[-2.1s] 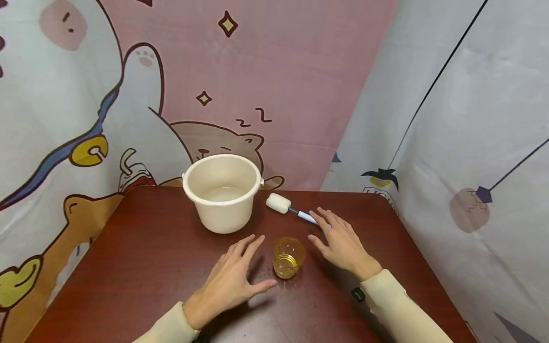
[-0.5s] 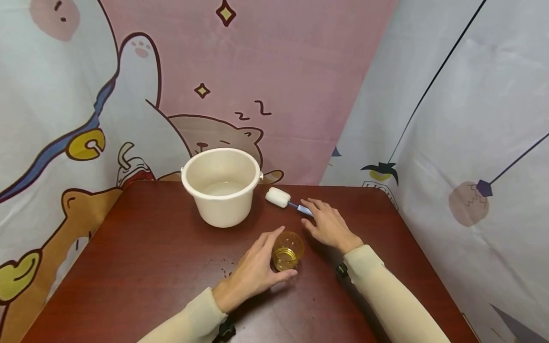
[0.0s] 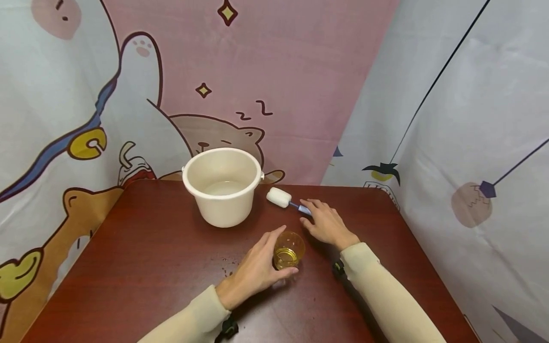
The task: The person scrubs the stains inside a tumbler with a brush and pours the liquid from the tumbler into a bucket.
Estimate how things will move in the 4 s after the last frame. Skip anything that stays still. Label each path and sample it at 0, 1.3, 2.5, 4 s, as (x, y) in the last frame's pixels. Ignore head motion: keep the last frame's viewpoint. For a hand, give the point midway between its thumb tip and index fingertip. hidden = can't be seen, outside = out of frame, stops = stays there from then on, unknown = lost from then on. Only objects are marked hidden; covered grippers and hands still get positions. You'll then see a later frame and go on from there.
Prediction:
right hand: (307, 210) (313, 212) (316, 209) (320, 212)

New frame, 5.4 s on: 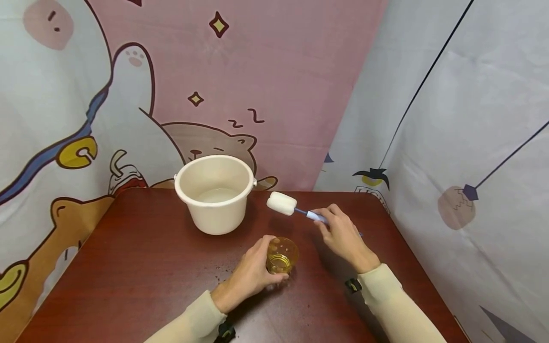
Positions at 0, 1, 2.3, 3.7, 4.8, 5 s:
blue-handled white sponge brush: (312, 215) (320, 219) (325, 228) (320, 230) (308, 233) (307, 232)
right hand: (320, 218) (327, 222) (333, 229) (330, 226) (322, 225) (321, 227)

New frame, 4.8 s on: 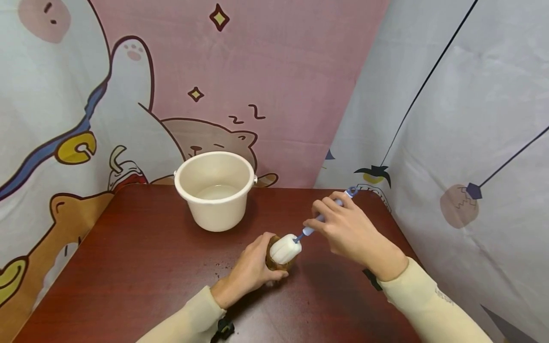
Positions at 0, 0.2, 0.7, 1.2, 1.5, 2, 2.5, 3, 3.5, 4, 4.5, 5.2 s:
blue-handled white sponge brush: (309, 231) (308, 230) (303, 232) (298, 234) (296, 234) (293, 235) (290, 235) (293, 234) (296, 231) (300, 228) (299, 227) (298, 224)
right hand: (323, 223) (322, 225) (315, 228) (306, 231) (304, 233) (299, 235) (298, 238) (302, 235) (305, 231) (306, 226) stops

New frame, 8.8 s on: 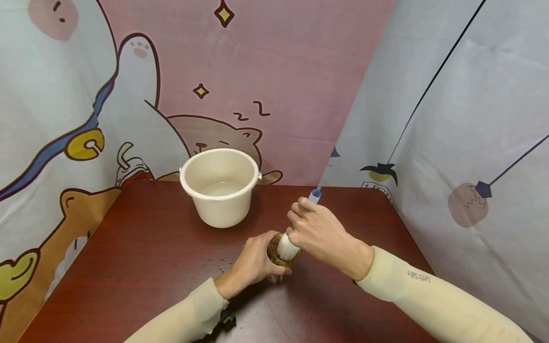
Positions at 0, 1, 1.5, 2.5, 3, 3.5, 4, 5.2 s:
right hand: (305, 229) (311, 236) (306, 237) (308, 226) (314, 229) (318, 236) (314, 237) (308, 235)

